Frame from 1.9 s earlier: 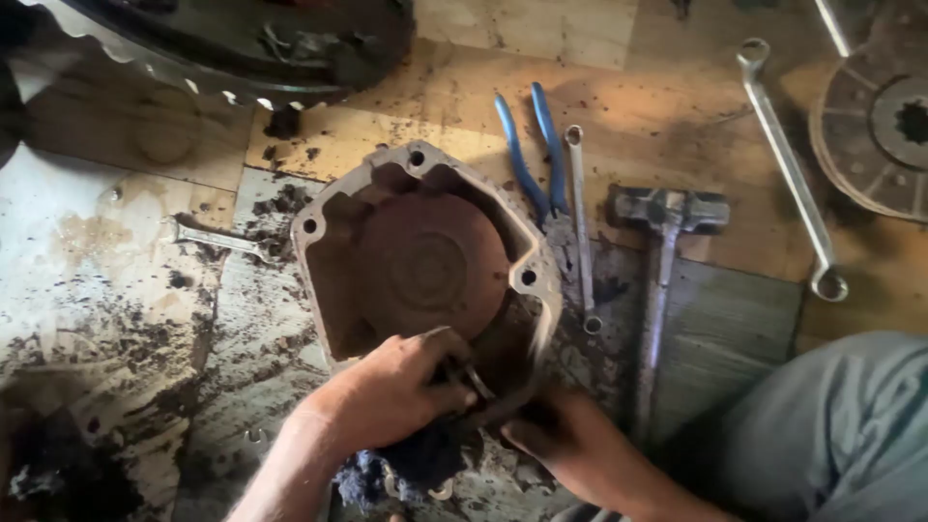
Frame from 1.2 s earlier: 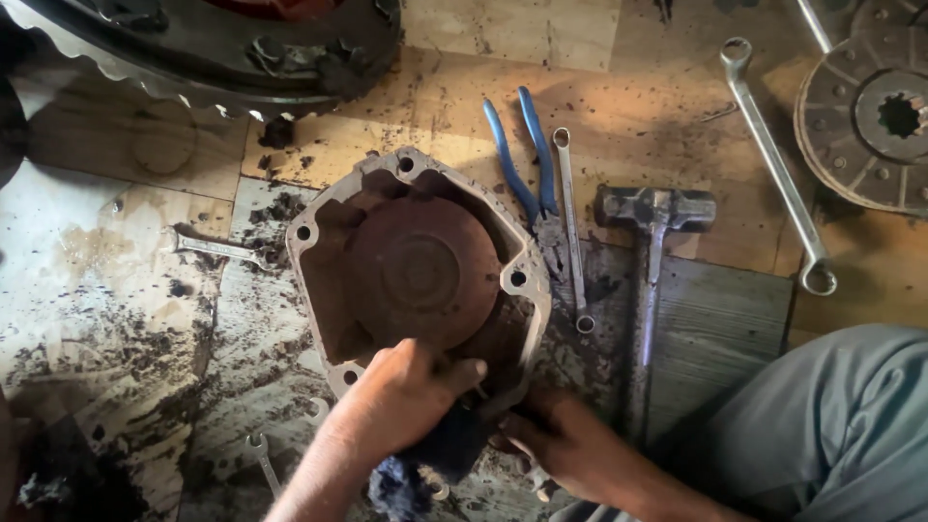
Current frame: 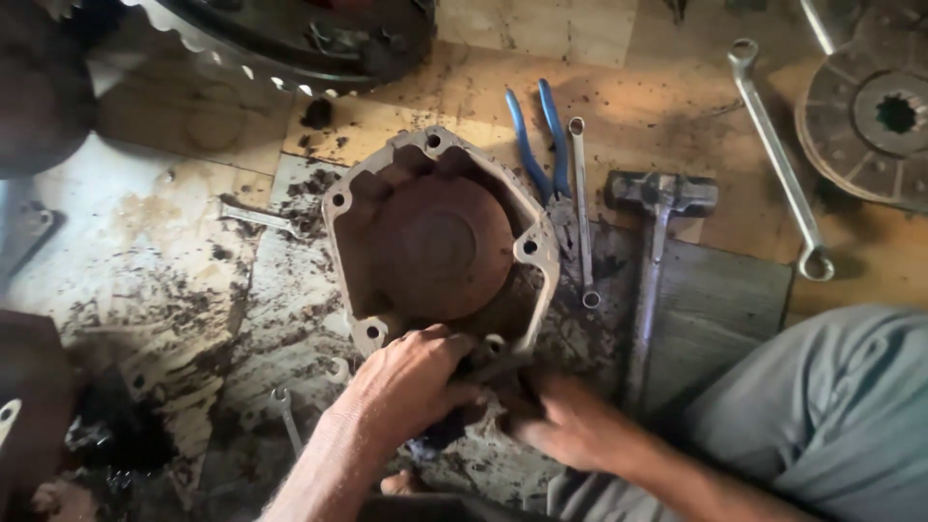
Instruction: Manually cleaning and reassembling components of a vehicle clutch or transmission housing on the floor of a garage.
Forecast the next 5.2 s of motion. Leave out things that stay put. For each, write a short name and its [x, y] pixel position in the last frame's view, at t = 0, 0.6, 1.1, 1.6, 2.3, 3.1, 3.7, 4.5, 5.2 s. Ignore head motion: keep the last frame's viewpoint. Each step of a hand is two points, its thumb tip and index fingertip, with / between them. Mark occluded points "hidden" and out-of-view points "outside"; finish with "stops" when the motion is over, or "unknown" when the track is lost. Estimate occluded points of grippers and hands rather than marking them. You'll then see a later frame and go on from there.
red cast-metal housing: [441, 261] [443, 255] [448, 242] [441, 243] [434, 239] [445, 232] [458, 233] [420, 239] [397, 241]
dark blue rag: [439, 432] [478, 404] hidden hidden [484, 417] hidden hidden hidden hidden
left hand: [480, 399]/[472, 350] [470, 388]/[471, 350] [489, 376]/[478, 341] [472, 374]/[471, 359] [503, 358]/[482, 340] [318, 191]/[259, 190] [311, 192]/[291, 201] [316, 191]/[297, 198] [314, 186]/[298, 196]
right hand: [508, 427]/[500, 395] [512, 411]/[531, 387] [512, 397]/[523, 377] [524, 384]/[541, 361] [525, 364]/[529, 359] [595, 345]/[579, 361] [573, 415]/[563, 411] [501, 382]/[515, 358] [486, 404]/[510, 372]

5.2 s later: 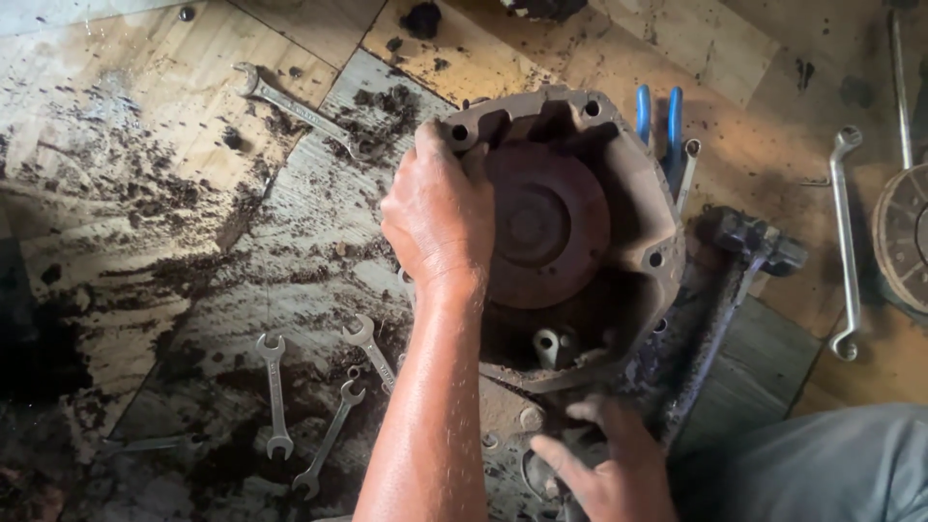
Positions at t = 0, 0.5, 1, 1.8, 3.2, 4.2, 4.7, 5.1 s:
red cast-metal housing: [544, 241] [540, 242] [543, 244] [518, 230] [575, 228] [587, 195] [587, 177] [587, 165]
large open-end wrench: [381, 367] [381, 367] [381, 367] [381, 367] [381, 367] [475, 313] [561, 264] [673, 203]
slim ring spanner: [683, 196] [683, 196] [683, 196] [683, 196] [788, 354] [734, 315] stops
left hand: [474, 141]/[439, 142] [476, 145]/[440, 145] [483, 145]/[447, 145] [546, 361]/[532, 305] outside unknown
right hand: [544, 441]/[573, 412] [551, 437]/[587, 360] [558, 421]/[579, 409] [695, 392]/[690, 360] [699, 356]/[748, 330] [399, 352]/[392, 312] [520, 316]/[503, 300] [683, 190]/[675, 178]

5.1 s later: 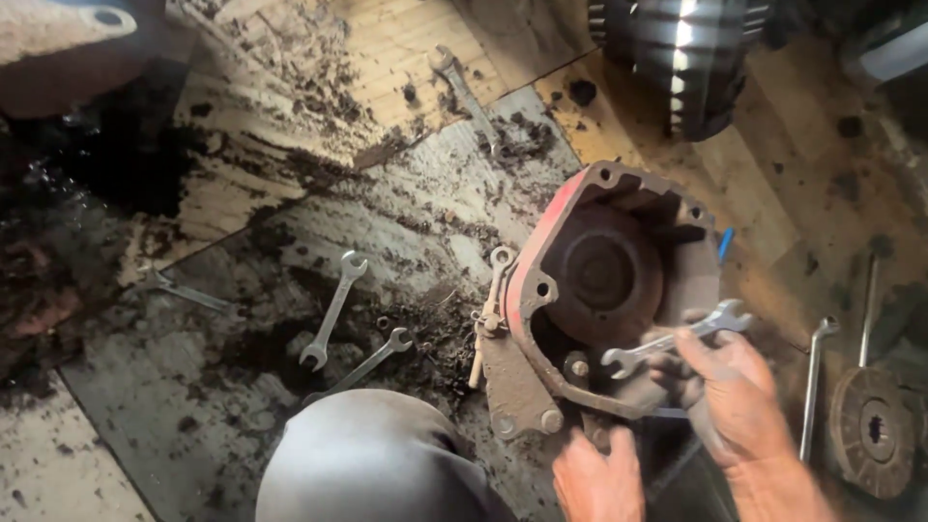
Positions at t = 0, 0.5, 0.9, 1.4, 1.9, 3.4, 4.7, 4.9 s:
red cast-metal housing: [615, 287] [614, 281] [611, 282] [606, 276] [604, 270] [608, 279] [600, 280] [598, 278]
large open-end wrench: [676, 339] [650, 335] [655, 356] [659, 382] [641, 322] [657, 395] [631, 342] [625, 324]
left hand: [612, 426]/[589, 432] [619, 426]/[595, 427] [612, 428]/[595, 438] [608, 424]/[591, 438] [601, 434]/[589, 433] [605, 442]/[590, 438] [598, 435]/[596, 438] [597, 437]/[593, 443]
right hand: [687, 333]/[682, 324] [666, 330]/[654, 330] [668, 354]/[654, 351] [672, 384]/[663, 385] [649, 323]/[645, 315] [650, 398]/[640, 375] [617, 330]/[655, 332] [595, 293]/[640, 296]

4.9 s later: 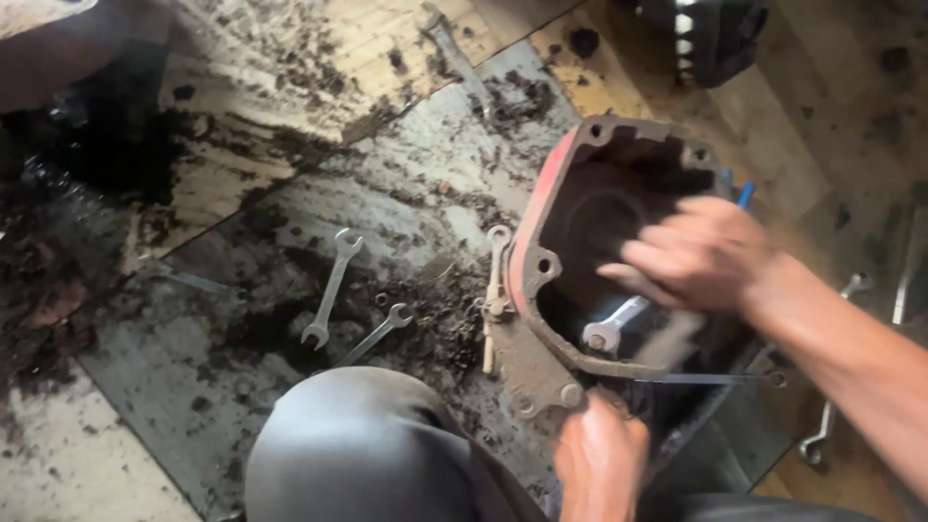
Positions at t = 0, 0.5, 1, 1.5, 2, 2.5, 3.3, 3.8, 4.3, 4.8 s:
large open-end wrench: [644, 300] [661, 364] [697, 399] [671, 415] [652, 419] [682, 413] [690, 407] [666, 393] [679, 389] [698, 331]
left hand: [621, 413]/[617, 419] [643, 411]/[619, 411] [638, 411]/[612, 409] [638, 404]/[612, 404] [618, 402]/[611, 407] [640, 409]/[617, 405] [633, 412]/[614, 403] [642, 406]/[623, 401] [650, 406]/[629, 401] [652, 415]/[629, 402]
right hand: [612, 268]/[661, 269] [652, 361]/[689, 358] [678, 400]/[694, 387] [665, 417]/[661, 417] [655, 412]/[636, 423] [680, 410]/[668, 421] [688, 408]/[671, 411] [668, 389]/[672, 402] [668, 390]/[685, 407] [689, 347]/[725, 325]

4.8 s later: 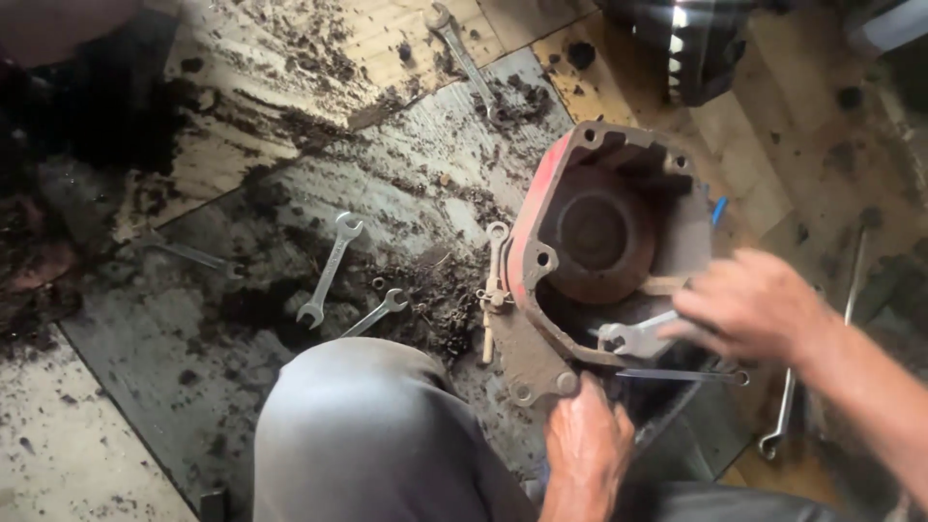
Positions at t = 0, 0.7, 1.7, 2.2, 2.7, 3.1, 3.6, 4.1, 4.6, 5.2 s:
large open-end wrench: [671, 322] [696, 397] hidden hidden hidden hidden hidden [633, 418] [638, 418] [624, 409]
left hand: [622, 402]/[600, 389] [610, 380]/[594, 384] [623, 383]/[597, 383] [620, 384]/[602, 392] [614, 372]/[594, 385] [604, 378]/[597, 391] [606, 386]/[602, 397] [611, 388]/[607, 399] [619, 394]/[616, 400] [586, 376]/[615, 415]
right hand: [662, 336]/[696, 317] [681, 348]/[695, 326] [626, 336]/[637, 331] [616, 337]/[646, 356] [603, 332]/[623, 357] [604, 333]/[633, 347] [669, 345]/[674, 337] [668, 371]/[675, 372] [649, 395]/[619, 389] [635, 382]/[608, 381]

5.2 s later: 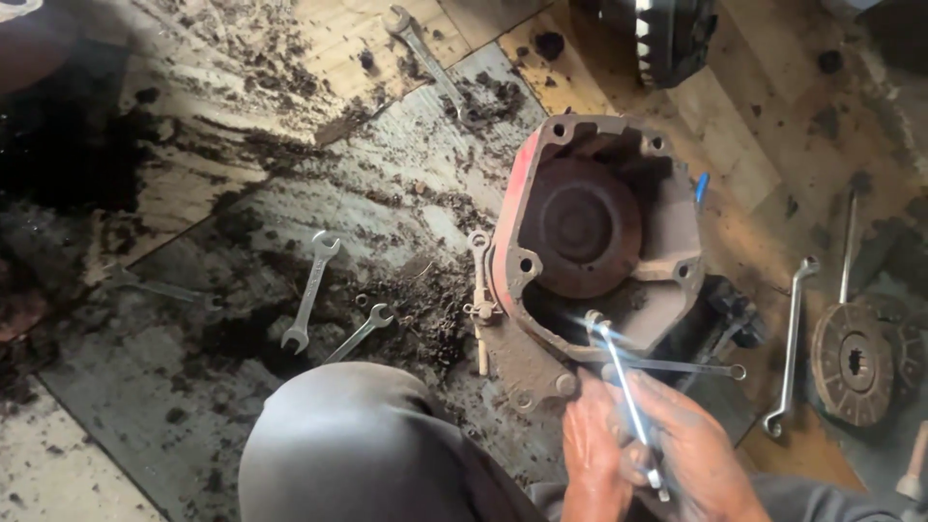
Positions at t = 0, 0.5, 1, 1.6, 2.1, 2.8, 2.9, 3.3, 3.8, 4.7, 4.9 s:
red cast-metal housing: [600, 239] [606, 242] [607, 240] [605, 238] [609, 231] [616, 229] [610, 228] [608, 236] [606, 232] [614, 237] [613, 237]
large open-end wrench: [632, 407] [625, 399] [646, 402] [649, 394] [680, 345] [660, 377] [644, 384] [630, 369] [639, 403] [638, 359] [649, 341]
left hand: [592, 374]/[625, 411] [626, 393]/[617, 399] [618, 383]/[609, 386] [632, 377]/[610, 383] [634, 381]/[614, 378] [630, 380]/[611, 382] [626, 380]/[614, 382] [633, 379]/[622, 385] [636, 381]/[624, 390] stops
right hand: [640, 380]/[614, 380] [635, 371]/[610, 371] [630, 380]/[611, 385] [642, 383]/[642, 412] [687, 320]/[704, 340] [649, 375]/[659, 376] [638, 388]/[647, 372] [625, 372]/[634, 323] [621, 353]/[625, 324] [642, 367]/[640, 321] [680, 365]/[641, 309]

